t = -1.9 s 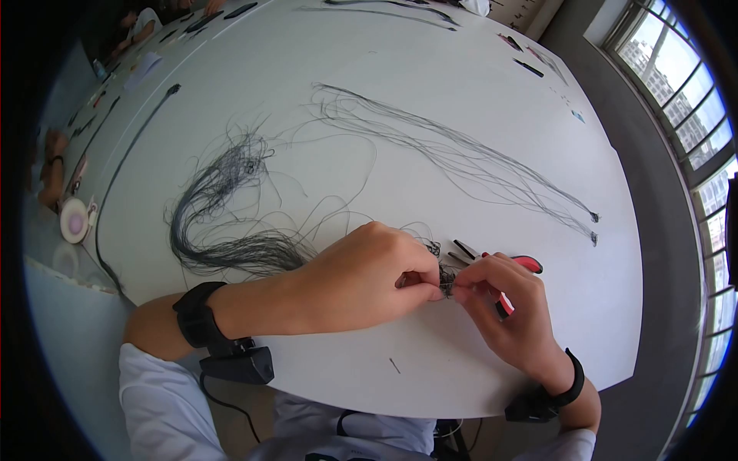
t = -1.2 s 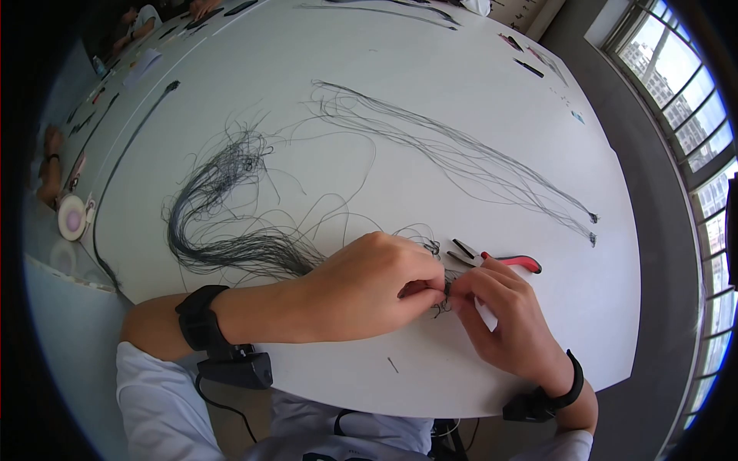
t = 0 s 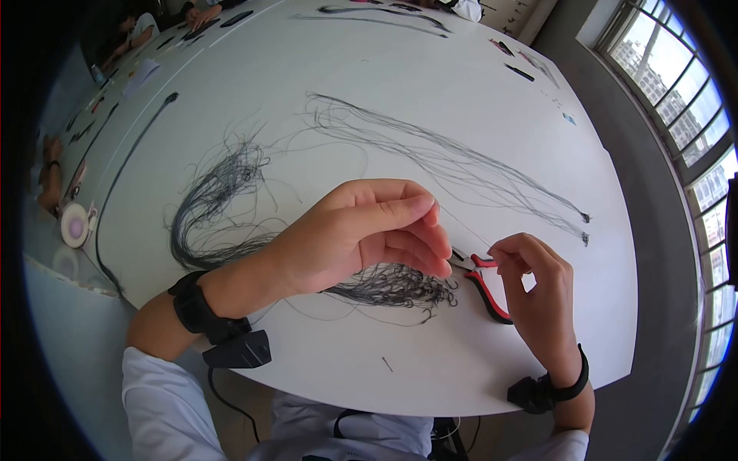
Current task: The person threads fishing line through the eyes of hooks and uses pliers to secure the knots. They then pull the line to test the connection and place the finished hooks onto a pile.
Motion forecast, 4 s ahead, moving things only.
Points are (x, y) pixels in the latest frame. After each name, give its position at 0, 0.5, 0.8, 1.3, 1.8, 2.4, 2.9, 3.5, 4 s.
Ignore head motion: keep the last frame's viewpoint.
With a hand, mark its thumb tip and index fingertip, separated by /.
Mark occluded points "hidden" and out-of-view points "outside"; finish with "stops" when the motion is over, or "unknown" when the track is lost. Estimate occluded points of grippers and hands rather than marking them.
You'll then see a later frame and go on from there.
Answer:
fishing hook with line: (473, 236) (402, 326) (502, 244) (469, 230) (422, 332) (490, 218) (428, 285) (452, 289) (455, 293)
left hand: (420, 196)/(430, 230) (420, 193)/(410, 220) (437, 249)/(434, 265) (385, 136)/(389, 174) (431, 219)/(444, 238) (405, 182)/(423, 215) (427, 221)/(455, 238) (440, 293)/(452, 308) (445, 298)/(455, 314)
right hand: (504, 256)/(502, 256) (436, 367)/(422, 363) (592, 258)/(573, 266) (488, 257)/(493, 256) (443, 364)/(438, 359) (518, 230)/(524, 245) (452, 317)/(440, 309) (469, 297)/(466, 281) (472, 292)/(467, 278)

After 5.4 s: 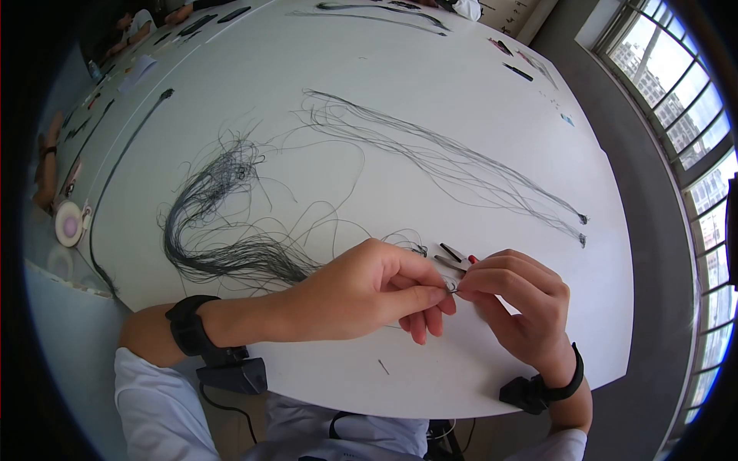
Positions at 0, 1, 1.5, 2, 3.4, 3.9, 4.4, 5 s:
red-handled pliers: (468, 263) (477, 270) (485, 259) (484, 266) (486, 261) (520, 235) (477, 265) (480, 268)
fishing hook with line: (452, 289) (437, 248) (430, 236) (431, 248) (433, 239) (440, 247) (451, 276) (469, 298)
left hand: (442, 296)/(450, 313) (426, 260)/(439, 279) (420, 248)/(437, 266) (424, 257)/(439, 272) (425, 248)/(431, 267) (427, 259)/(436, 280) (439, 276)/(445, 303) (442, 259)/(452, 273)
right hand: (466, 294)/(472, 284) (484, 295)/(501, 289) (486, 275)/(496, 270) (474, 285)/(495, 284) (476, 276)/(498, 281) (519, 243)/(530, 258) (483, 281)/(493, 272) (485, 304)/(483, 308)

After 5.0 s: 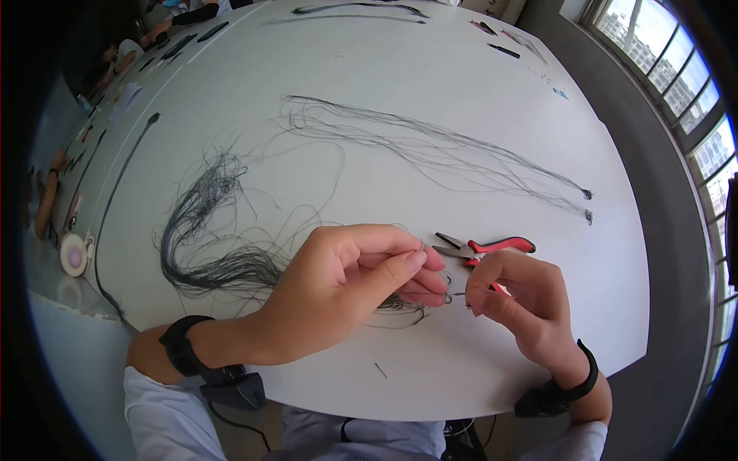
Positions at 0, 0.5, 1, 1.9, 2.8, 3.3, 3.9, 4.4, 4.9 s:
fishing hook with line: (458, 294) (450, 216) (452, 136) (469, 169) hidden hidden hidden hidden hidden
left hand: (419, 254)/(437, 268) (352, 161)/(374, 179) (305, 92)/(322, 103) (270, 108)/(283, 104) (339, 135)/(355, 115) (326, 135)/(334, 129) (351, 118)/(344, 119) (341, 121)/(331, 118) unknown
right hand: (477, 299)/(476, 303) (523, 252)/(516, 266) (573, 189)/(565, 193) (597, 212)/(594, 210) (596, 197)/(590, 197) (590, 210)/(587, 204) (592, 212)/(589, 206) (583, 216)/(581, 204) (583, 216)/(581, 203)

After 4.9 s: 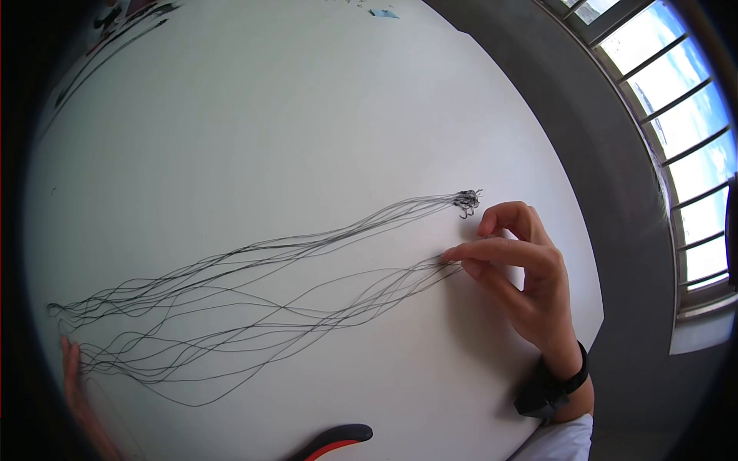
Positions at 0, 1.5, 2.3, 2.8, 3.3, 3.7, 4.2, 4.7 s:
right hand: (467, 269)/(456, 255) (465, 275)/(454, 261) (466, 275)/(455, 264) (466, 281)/(455, 270) (467, 275)/(464, 263) (437, 323)/(443, 326) outside outside

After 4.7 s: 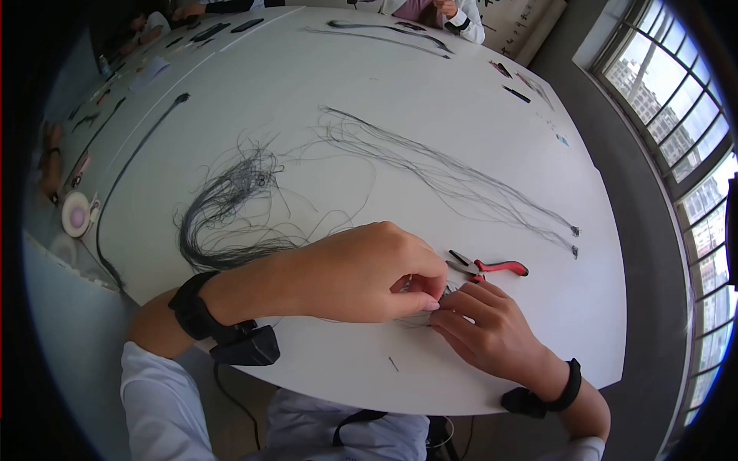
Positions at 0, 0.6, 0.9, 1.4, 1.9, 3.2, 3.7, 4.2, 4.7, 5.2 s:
fishing hook with line: (438, 305) (476, 294) (468, 259) (496, 264) (497, 244) (474, 277) (423, 316) (473, 283) (478, 279) (496, 279)
left hand: (425, 305)/(426, 299) (459, 290)/(455, 298) (423, 172)/(449, 199) (446, 253)/(446, 272) (426, 194)/(432, 237) (435, 208)/(461, 236) (444, 239)/(463, 247) (457, 283)/(465, 300) (455, 285)/(461, 306) (451, 294)/(462, 301)
right hand: (446, 326)/(447, 321) (494, 309)/(492, 297) (486, 309)/(485, 298) (540, 288)/(538, 290) (532, 267)/(532, 270) (490, 287)/(495, 285) (440, 343)/(434, 331) (490, 283)/(491, 281) (502, 272)/(506, 273) (529, 271)/(537, 267)

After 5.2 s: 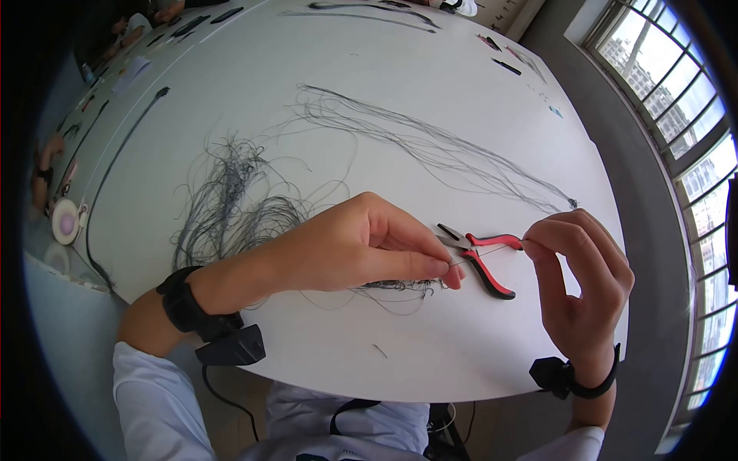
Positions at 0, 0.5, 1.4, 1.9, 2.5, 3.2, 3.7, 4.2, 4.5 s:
fishing hook with line: (487, 254) (469, 244) (431, 273) (433, 280) (449, 273) (459, 292) (463, 286) (459, 263) (458, 267)
left hand: (436, 271)/(449, 279) (435, 236)/(452, 269) (406, 202)/(429, 229) (417, 198)/(444, 226) (443, 266)/(458, 272) (442, 294)/(455, 304) (442, 288)/(456, 297) (438, 270)/(451, 273) (434, 274)/(448, 271)
right hand: (524, 243)/(534, 239) (497, 256)/(500, 254) (458, 308)/(457, 301) (454, 308)/(449, 302) (467, 296)/(467, 286) (463, 298)/(469, 278) (476, 283)/(481, 272) (477, 280)/(478, 262) (479, 274)/(461, 262)

